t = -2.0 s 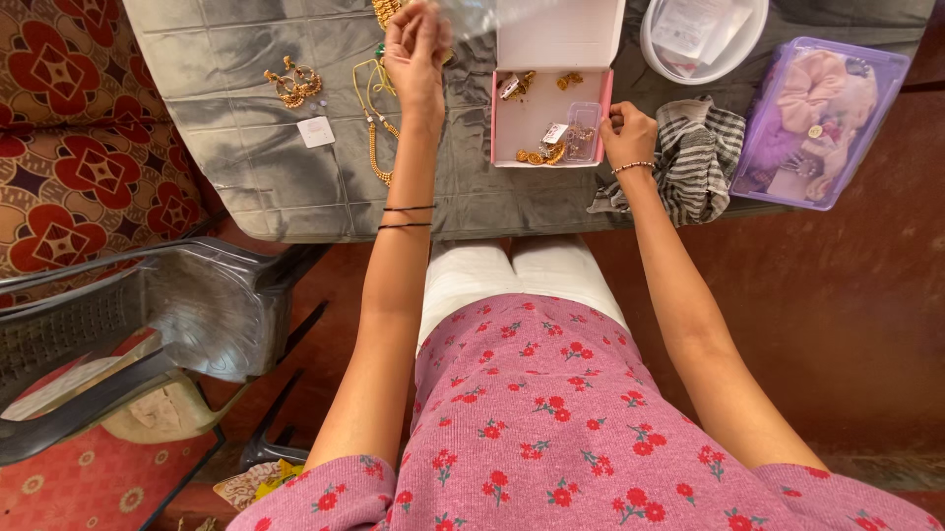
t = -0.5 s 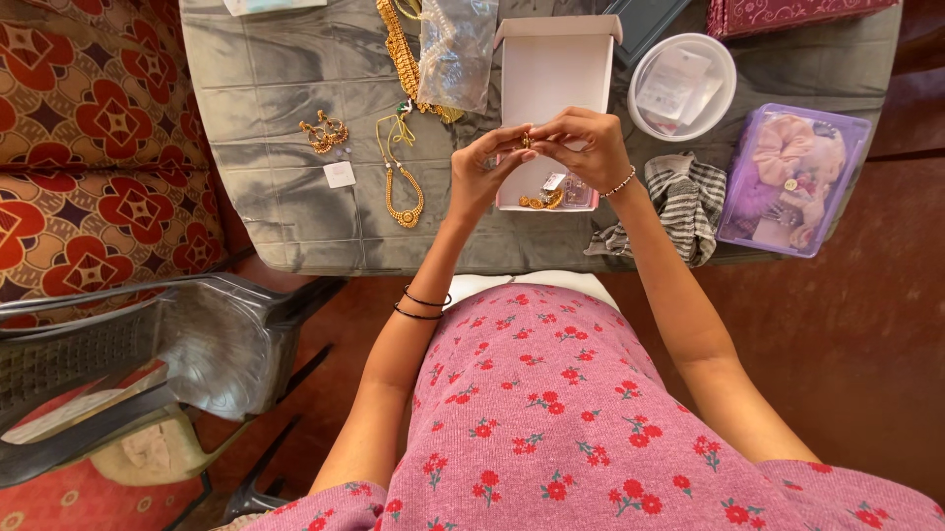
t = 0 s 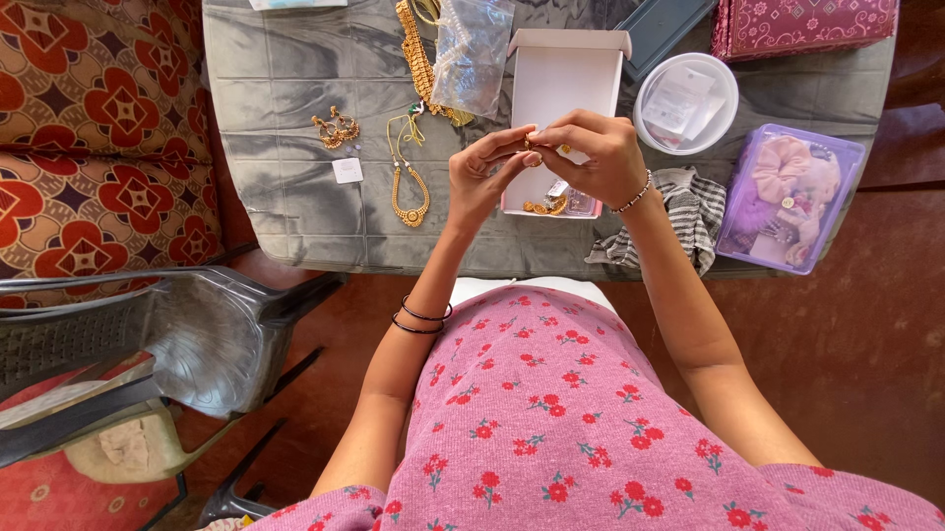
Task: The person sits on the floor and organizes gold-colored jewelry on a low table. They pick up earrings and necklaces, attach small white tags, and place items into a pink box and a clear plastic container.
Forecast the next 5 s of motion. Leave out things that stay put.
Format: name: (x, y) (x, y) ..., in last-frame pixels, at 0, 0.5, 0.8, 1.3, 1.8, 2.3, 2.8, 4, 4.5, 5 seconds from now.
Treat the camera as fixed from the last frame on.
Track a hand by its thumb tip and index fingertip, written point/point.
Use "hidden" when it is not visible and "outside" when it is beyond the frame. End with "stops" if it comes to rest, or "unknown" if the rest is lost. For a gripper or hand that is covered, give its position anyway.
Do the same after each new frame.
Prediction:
gold bell earring: (530, 142) (526, 145) (480, 161) (347, 197) (310, 161) (308, 150) (306, 156) (286, 142) stops
gold bell earring: (567, 142) (567, 142) (567, 142) (567, 142) (567, 142) (567, 142) (567, 142) (567, 142) (554, 135) (546, 170)
left hand: (531, 157)/(527, 128) (530, 158)/(524, 131) (476, 162)/(472, 142) (334, 179)/(333, 182) (301, 143)/(300, 146) (296, 134)/(299, 142) (295, 140)/(296, 141) (453, 141)/(449, 135) (528, 156)/(524, 148) (526, 163)/(537, 138)
right hand: (537, 149)/(536, 135) (542, 147)/(537, 135) (558, 135)/(560, 130) (453, 176)/(449, 169) (374, 178)/(373, 174) (359, 175)/(357, 171) (323, 173)/(323, 170) (522, 147)/(525, 140) (565, 139)/(569, 140) (550, 171)/(553, 162)

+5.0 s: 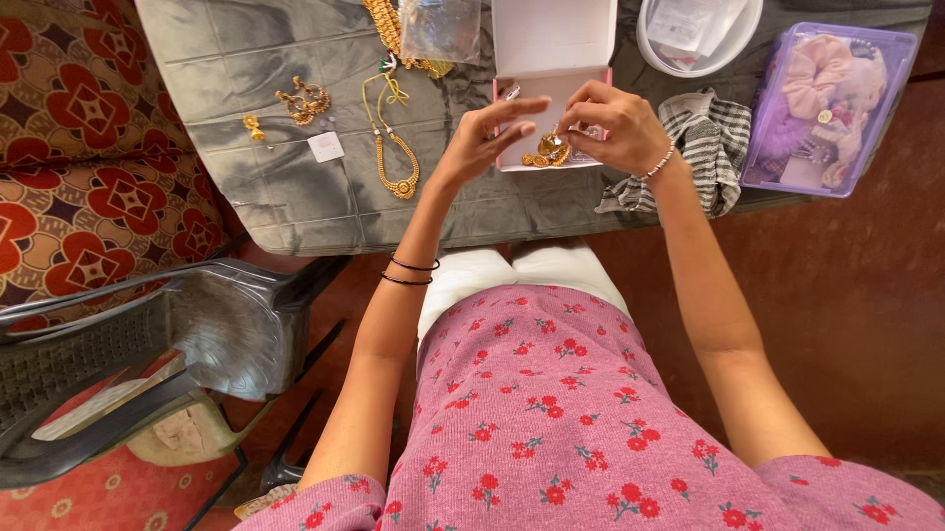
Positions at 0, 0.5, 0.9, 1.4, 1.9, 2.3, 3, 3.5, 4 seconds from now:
gold bell earring: (558, 136) (510, 124) (513, 126) (499, 134) (498, 138) (456, 132) (265, 173) (264, 162) (256, 149)
left hand: (534, 131)/(543, 99) (505, 115)/(505, 73) (514, 126)/(508, 77) (497, 133)/(495, 99) (499, 132)/(491, 99) (458, 131)/(450, 101) (263, 165)/(257, 151) (259, 150)/(255, 149) (249, 154)/(242, 150)
right hand: (563, 136)/(565, 125) (524, 114)/(531, 89) (522, 115)/(522, 100) (511, 124)/(508, 110) (509, 112)/(506, 101) (469, 109)/(466, 100) (362, 102)/(361, 97) (314, 186)/(313, 181) (296, 181)/(294, 176)

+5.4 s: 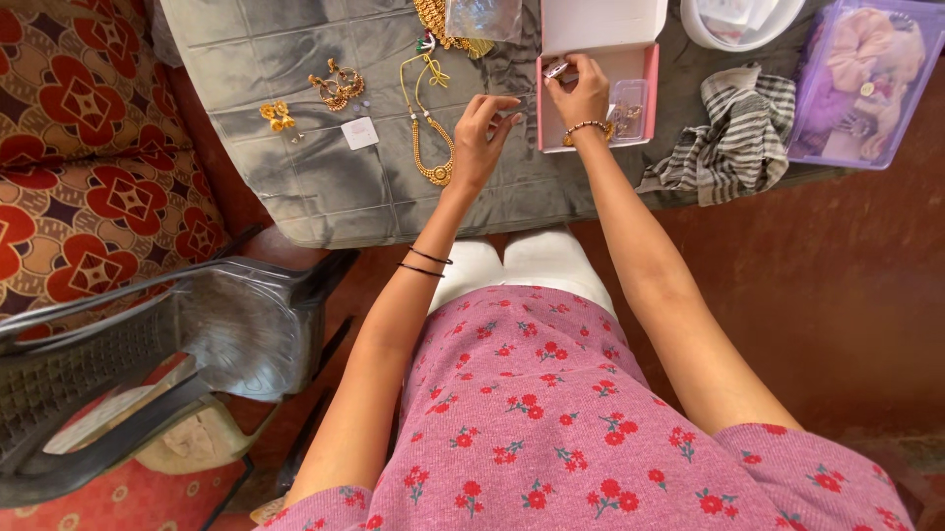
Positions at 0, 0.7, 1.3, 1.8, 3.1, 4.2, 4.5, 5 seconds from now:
white earring card: (557, 69) (576, 94) (558, 85) (576, 84) (547, 101) (549, 99) (541, 97) (537, 100)
gold dangling earring: hidden (542, 107) (554, 102) hidden hidden (541, 131) (534, 127) (522, 121)
left hand: (517, 118)/(514, 102) (562, 129)/(564, 66) (547, 105)/(542, 58) (559, 120)/(566, 72) (538, 115)/(526, 98) (539, 102)/(526, 93) (535, 100)/(518, 97) (534, 110)/(514, 107)
right hand: (549, 79)/(566, 59) (570, 113)/(574, 68) (574, 97)/(575, 81) (566, 102)/(568, 84) (550, 111)/(553, 97) (545, 107)/(557, 91) (539, 106)/(548, 90) (538, 97)/(539, 88)

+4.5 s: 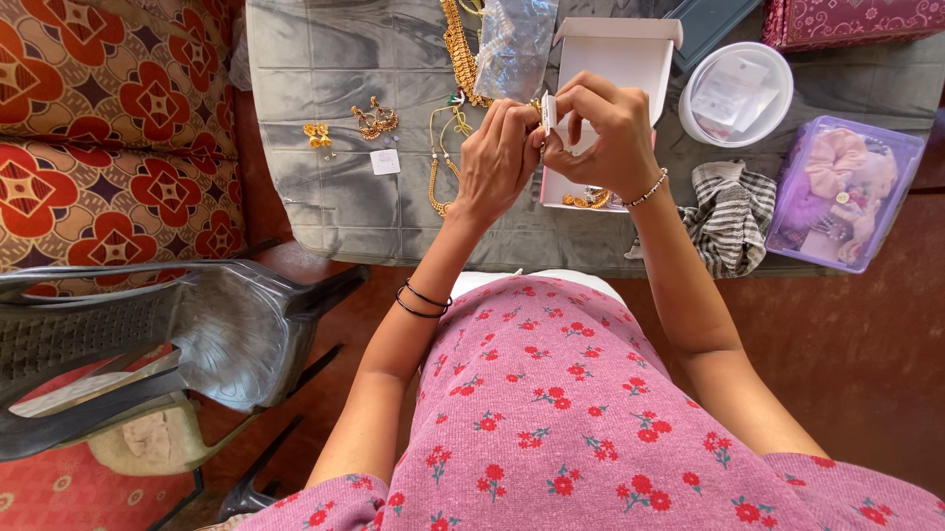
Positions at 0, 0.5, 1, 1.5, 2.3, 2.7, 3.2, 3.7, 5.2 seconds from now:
white earring card: (548, 114) (544, 116) (534, 107) (517, 84) (512, 94) (520, 110) (531, 106) (536, 111) (523, 132)
gold dangling earring: (540, 144) (532, 139) (524, 134) (526, 117) (526, 127) (526, 132) (530, 140) (535, 148) hidden
left hand: (545, 125)/(532, 120) (543, 132)/(527, 128) (523, 119)/(522, 87) (507, 108)/(504, 101) (507, 113)/(507, 109) (507, 114)/(512, 99) (533, 113)/(527, 108) (532, 115)/(522, 115) (517, 136)/(519, 135)
right hand: (548, 130)/(557, 117) (548, 124)/(550, 116) (545, 115)/(552, 104) (528, 100)/(534, 72) (529, 106)/(530, 87) (535, 121)/(540, 101) (543, 118)/(542, 101) (545, 128)/(546, 113) (534, 152)/(535, 131)

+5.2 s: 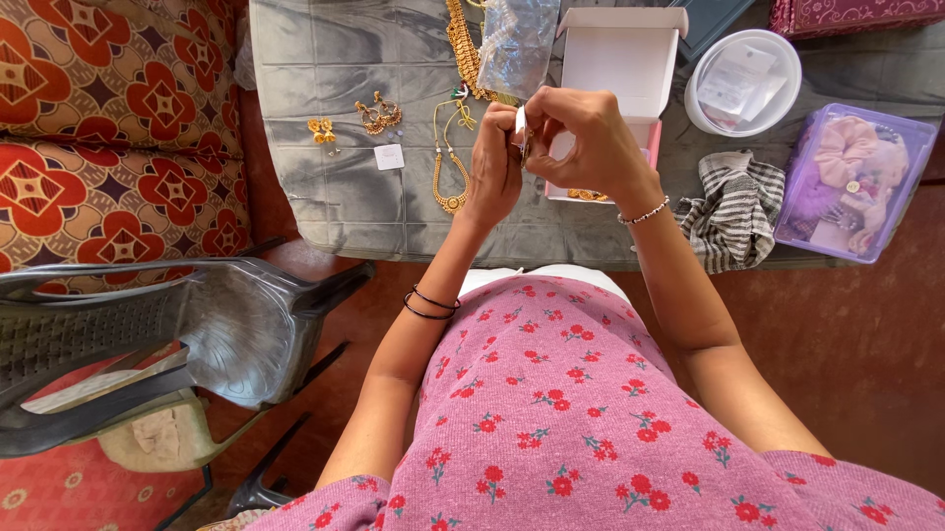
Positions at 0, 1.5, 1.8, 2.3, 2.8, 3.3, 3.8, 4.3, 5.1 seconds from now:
white earring card: (521, 125) (518, 148) (523, 145) (525, 135) (540, 129) (551, 134) (562, 142) (564, 144) (551, 167)
left hand: (515, 130)/(517, 129) (510, 134)/(512, 135) (517, 135)/(519, 132) (526, 132)/(525, 126) (534, 123)/(538, 122) (548, 127)/(546, 129) (555, 142)/(557, 144) (555, 144)/(556, 146) (534, 151)/(541, 156)
right hand: (532, 146)/(533, 125) (533, 145)/(529, 131) (538, 141)/(532, 125) (543, 129)/(539, 116) (555, 120)/(545, 114) (563, 134)/(559, 122) (570, 142)/(570, 135) (573, 147)/(575, 143) (569, 150)/(572, 151)

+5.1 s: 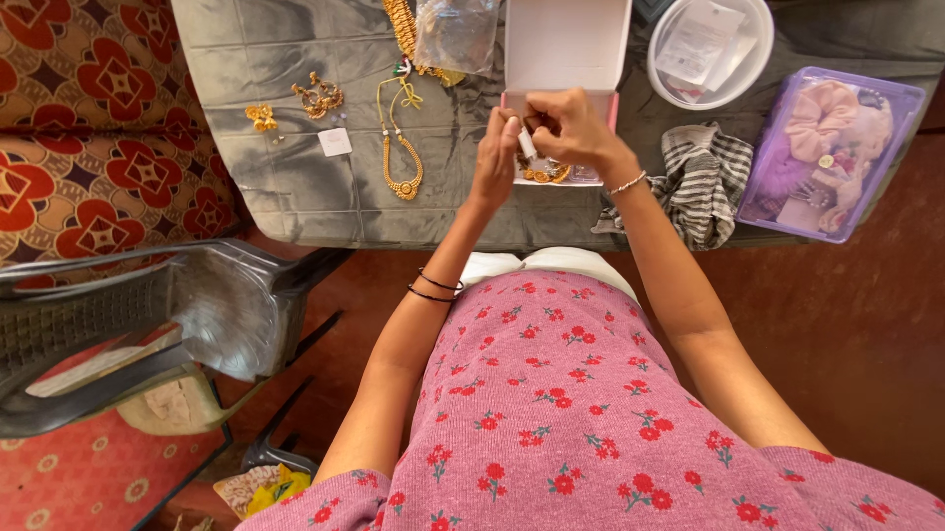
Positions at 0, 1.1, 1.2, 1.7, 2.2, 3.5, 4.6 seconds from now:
white earring card: (526, 142) (324, 165) (293, 166) (271, 158) (291, 187) (311, 206) (464, 109)
gold dangling earring: (533, 121) (403, 129) (385, 134) (323, 133) (327, 194) (311, 175) (311, 175)
left hand: (507, 124)/(516, 128) (311, 140)/(320, 139) (276, 136)/(287, 135) (260, 129)/(271, 131) (284, 160)/(291, 161) (292, 181)/(310, 178) (473, 132)/(461, 98)
right hand: (542, 123)/(547, 123) (414, 124)/(419, 118) (389, 128)/(394, 120) (322, 122)/(330, 116) (338, 189)/(339, 182) (355, 182)/(355, 179) (475, 111)/(474, 100)

